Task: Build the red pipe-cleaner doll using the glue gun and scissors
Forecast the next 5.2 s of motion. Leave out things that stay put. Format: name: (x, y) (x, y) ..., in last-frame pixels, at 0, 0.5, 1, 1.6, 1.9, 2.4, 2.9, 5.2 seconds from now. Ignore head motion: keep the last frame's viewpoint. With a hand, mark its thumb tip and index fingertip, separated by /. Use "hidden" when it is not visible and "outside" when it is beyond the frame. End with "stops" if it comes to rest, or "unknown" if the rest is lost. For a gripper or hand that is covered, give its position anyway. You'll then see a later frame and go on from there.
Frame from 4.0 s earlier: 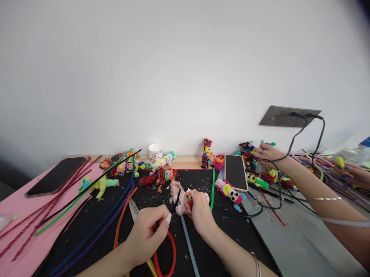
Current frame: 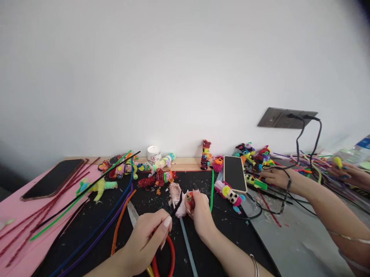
short black pipe cleaner: (177, 204) (170, 190) (180, 195) (181, 196) (182, 195) (182, 196) (182, 196) (176, 199)
left hand: (169, 218)/(165, 240) (164, 197)/(166, 213) (172, 203)/(172, 218) (172, 207)/(171, 223) (173, 209)/(173, 225) (173, 207)/(171, 226) (174, 208)/(168, 227) (169, 210)/(170, 226)

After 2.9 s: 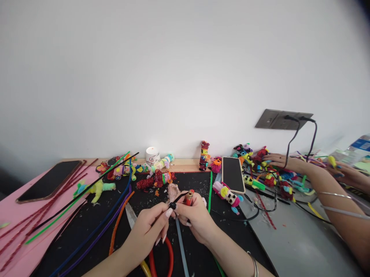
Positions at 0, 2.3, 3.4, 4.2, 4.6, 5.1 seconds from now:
short black pipe cleaner: (180, 197) (174, 200) (175, 200) (168, 192) stops
left hand: (172, 209)/(166, 229) (167, 211)/(169, 228) (167, 211)/(168, 226) (162, 204)/(166, 212) stops
right hand: (171, 207)/(177, 207) (190, 185)/(189, 209) (189, 192)/(188, 211) (187, 185)/(186, 208) (188, 185)/(186, 208) (186, 185)/(186, 212)

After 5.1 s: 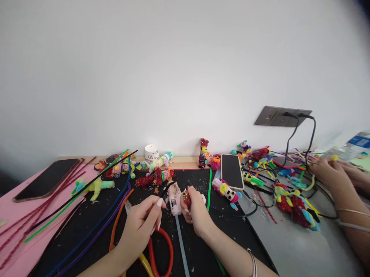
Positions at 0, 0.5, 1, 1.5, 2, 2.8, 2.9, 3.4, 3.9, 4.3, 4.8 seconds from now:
red lighter: (186, 198) (194, 183) (186, 173) (186, 175) (186, 175) (188, 175) (187, 174) (193, 170) (191, 178) (188, 185) (184, 194)
left hand: (161, 202)/(165, 208) (160, 196)/(164, 201) (161, 195)/(162, 208) (164, 195)/(161, 212) (167, 197)/(162, 215) (164, 194)/(164, 208) (164, 195)/(164, 208) (162, 192)/(166, 200) (161, 193)/(166, 199) (158, 195)/(163, 200) (156, 198)/(160, 209)
right hand: (186, 182)/(186, 208) (196, 171)/(189, 191) (188, 169)/(187, 174) (194, 174)/(189, 175) (190, 183)/(185, 183) (194, 174)/(188, 172) (193, 174)/(185, 173) (191, 175)/(188, 170) (184, 181)/(184, 180) (178, 186)/(180, 187) (190, 178)/(181, 203)

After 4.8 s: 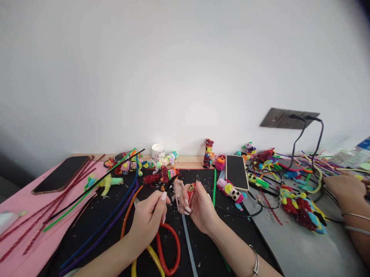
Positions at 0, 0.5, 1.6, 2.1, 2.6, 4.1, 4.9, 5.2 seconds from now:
short black pipe cleaner: (168, 187) (179, 196) (180, 198) (177, 195) (181, 198) stops
red lighter: (191, 192) (192, 197) (188, 200) (186, 202) (188, 200) stops
left hand: (165, 195)/(168, 206) (172, 211)/(168, 229) (171, 210)/(165, 232) (170, 207)/(164, 228) (171, 211)/(166, 232) stops
right hand: (197, 177)/(188, 201) (194, 184)/(188, 207) (191, 191)/(190, 209) (187, 192)/(189, 210) (190, 188)/(190, 206) (189, 188)/(190, 207) (191, 189)/(191, 208) (187, 191)/(190, 209)

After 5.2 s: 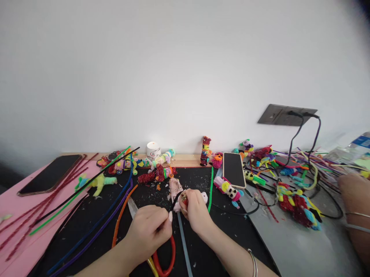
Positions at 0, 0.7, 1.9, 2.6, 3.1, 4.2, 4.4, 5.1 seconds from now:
short black pipe cleaner: (176, 199) (177, 199) (171, 192) (163, 179) (160, 176) (136, 169) (125, 167) (116, 167)
red lighter: (184, 199) (186, 200) (188, 197) (197, 170) (197, 175) stops
scissors with red and yellow handles: (154, 253) (154, 253) (154, 253) (154, 253) (154, 253) (154, 253) (135, 242) (177, 217)
left hand: (165, 212)/(160, 235) (166, 212)/(161, 234) (163, 205)/(158, 226) (159, 190)/(157, 204) (156, 187)/(155, 200) (131, 181)/(134, 189) (123, 178)/(127, 183) (116, 176)/(122, 183)
right hand: (183, 190)/(186, 209) (180, 191)/(183, 209) (191, 184)/(187, 206) (201, 175)/(196, 168) (203, 184)/(192, 172) (168, 222)/(160, 203) (148, 262)/(145, 216) (188, 229)/(188, 197)

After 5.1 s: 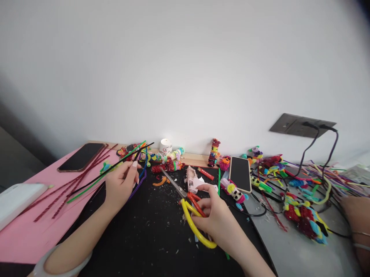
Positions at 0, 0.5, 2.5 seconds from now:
short black pipe cleaner: (138, 156) (157, 165) (148, 159)
scissors with red and yellow handles: (188, 203) (202, 184) hidden
left hand: (137, 164)/(140, 170) (157, 170)/(157, 179) (143, 165)/(139, 177)
right hand: (194, 218)/(195, 192) (195, 191)/(210, 179) unknown

